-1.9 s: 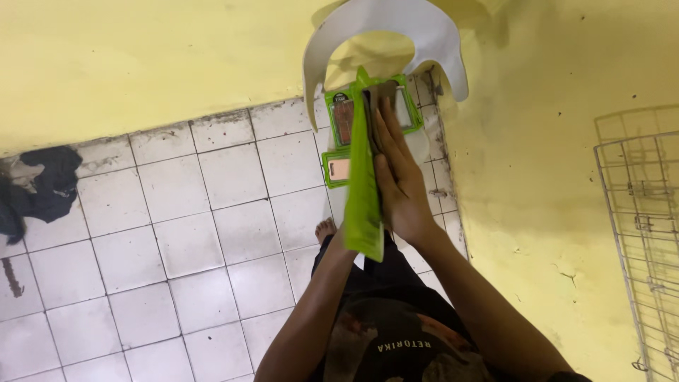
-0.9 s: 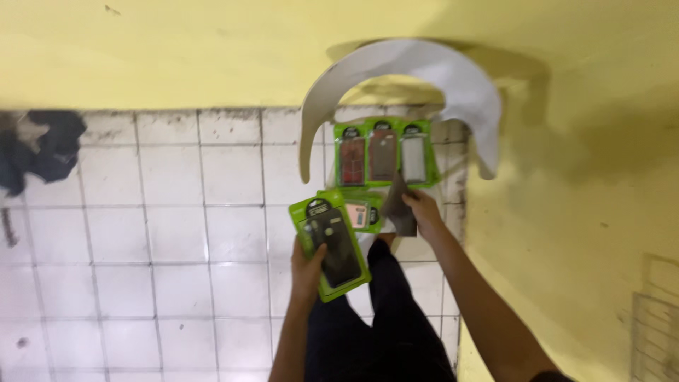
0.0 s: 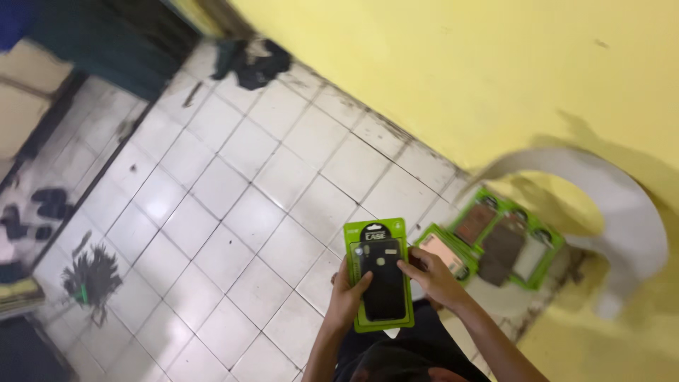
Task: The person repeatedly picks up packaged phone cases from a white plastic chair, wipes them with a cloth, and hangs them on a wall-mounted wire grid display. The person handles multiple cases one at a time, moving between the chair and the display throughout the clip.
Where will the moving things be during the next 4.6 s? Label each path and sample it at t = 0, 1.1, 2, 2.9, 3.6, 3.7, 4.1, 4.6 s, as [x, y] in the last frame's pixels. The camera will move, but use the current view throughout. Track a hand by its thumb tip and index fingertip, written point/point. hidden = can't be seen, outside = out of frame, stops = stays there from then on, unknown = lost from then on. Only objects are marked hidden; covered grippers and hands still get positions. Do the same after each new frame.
black phone case in green packaging: [380, 276] [100, 48] outside hidden hidden hidden hidden hidden
left hand: [371, 274]/[362, 250] [113, 104]/[120, 89] outside unknown
right hand: [401, 263]/[394, 257] [120, 12]/[125, 15] outside unknown

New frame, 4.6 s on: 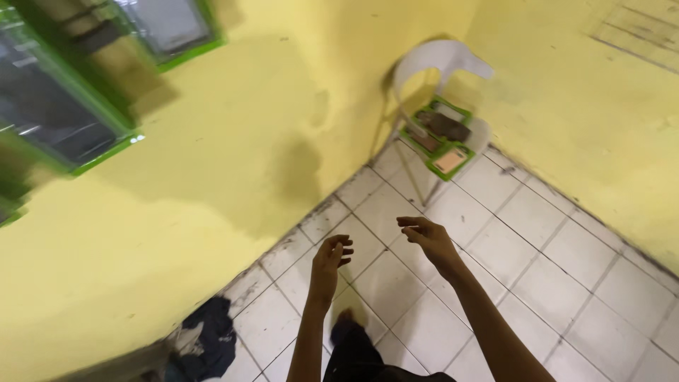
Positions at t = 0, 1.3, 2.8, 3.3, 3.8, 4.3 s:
pink phone case with gray sticker in green packaging: [450, 160] [450, 160] [457, 64] [487, 110] [450, 99] [455, 96]
dark gray-brown cloth: [448, 127] [434, 106] [477, 78] [497, 69] [480, 109] [485, 105]
left hand: [339, 244]/[348, 239] [454, 150]/[436, 131] [445, 86]/[462, 60] [485, 109]/[462, 108] [441, 122]/[447, 98] [443, 104]/[446, 89]
right hand: [407, 230]/[399, 220] [447, 113]/[446, 102] [489, 89]/[470, 74] [521, 32]/[497, 43] [491, 121]/[470, 111] [510, 108]/[486, 100]

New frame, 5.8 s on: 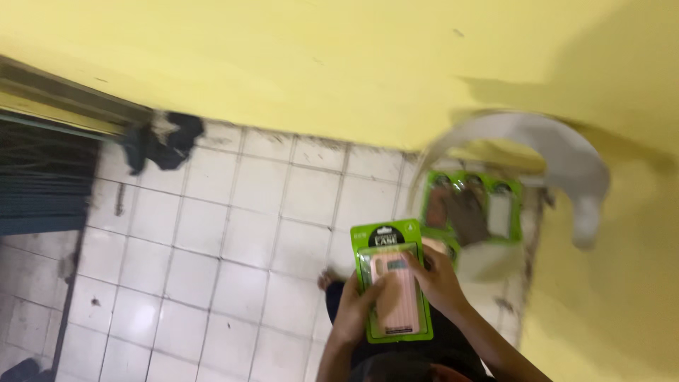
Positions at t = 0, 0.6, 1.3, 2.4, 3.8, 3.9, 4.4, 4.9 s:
pink phone case with gray sticker in green packaging: [393, 282] [136, 261] outside hidden hidden hidden hidden hidden
left hand: [380, 278]/[380, 264] [122, 250]/[98, 234] outside unknown
right hand: [406, 256]/[402, 258] [126, 232]/[130, 231] unknown

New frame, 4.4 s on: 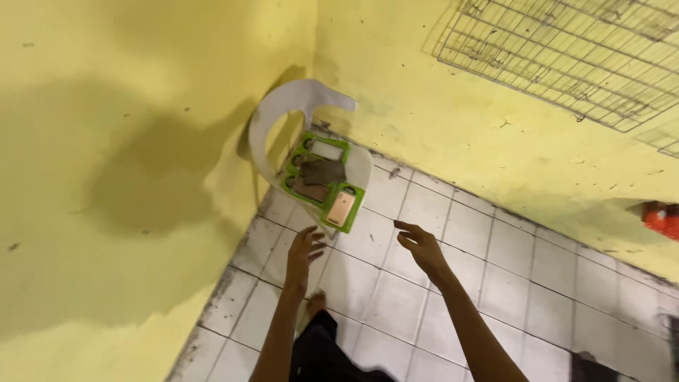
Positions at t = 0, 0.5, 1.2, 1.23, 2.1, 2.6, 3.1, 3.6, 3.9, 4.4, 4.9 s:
pink ribbed phone case in green packaging: [342, 208] [342, 208] [342, 208] [342, 208] [373, 166] [316, 156] [314, 173] [320, 160] [312, 160] [315, 161] [356, 183]
dark gray-brown cloth: [323, 172] [323, 172] [323, 166] [323, 165] [361, 117] [349, 155] [370, 113] [348, 150] [352, 156] [356, 146] [360, 144]
left hand: [310, 236]/[316, 229] [337, 175]/[332, 173] [360, 193]/[343, 179] [357, 193]/[343, 178] [364, 160]/[369, 151] [322, 161]/[311, 143] [326, 165]/[302, 166] [318, 183]/[318, 155] [308, 181]/[321, 145] [312, 174]/[317, 145] [343, 171]/[344, 174]
right hand: [399, 237]/[397, 224] [375, 161]/[369, 155] [331, 161]/[322, 151] [331, 161]/[324, 152] [364, 128]/[357, 110] [357, 162]/[346, 156] [369, 99]/[356, 105] [355, 171]/[339, 167] [367, 175]/[345, 167] [365, 166]/[347, 161] [357, 138]/[356, 137]

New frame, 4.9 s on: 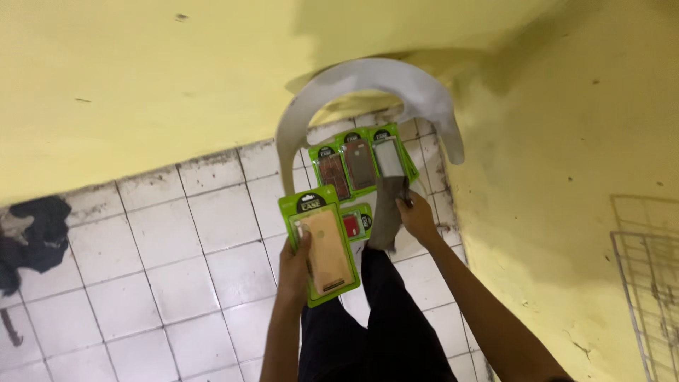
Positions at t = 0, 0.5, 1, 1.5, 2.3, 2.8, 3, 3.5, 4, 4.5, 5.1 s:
pink ribbed phone case in green packaging: [321, 246] [340, 248] [353, 251] [201, 328] outside outside hidden hidden hidden hidden hidden
dark gray-brown cloth: [387, 212] [363, 177] [349, 196] stops
left hand: [307, 232]/[314, 229] [326, 235]/[330, 233] [338, 243]/[344, 235] [173, 325]/[171, 319] outside outside unknown
right hand: [397, 201]/[400, 196] [379, 197]/[377, 182] [365, 222]/[358, 225] [220, 291]/[218, 289] outside outside unknown

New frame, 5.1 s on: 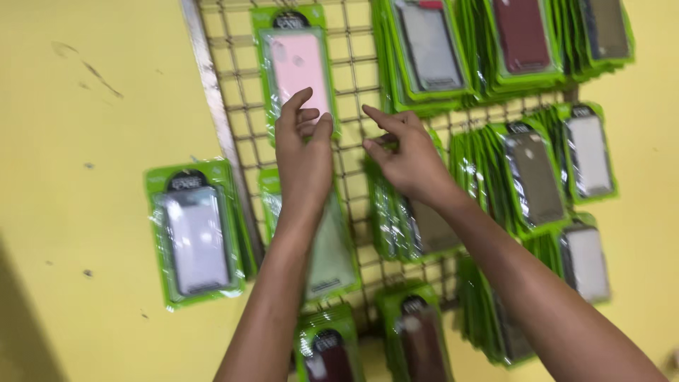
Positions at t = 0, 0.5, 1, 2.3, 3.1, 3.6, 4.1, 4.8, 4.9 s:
left hand: [326, 118]/[310, 91] outside outside outside outside outside outside outside outside
right hand: [368, 146]/[367, 108] outside outside outside outside outside outside outside outside

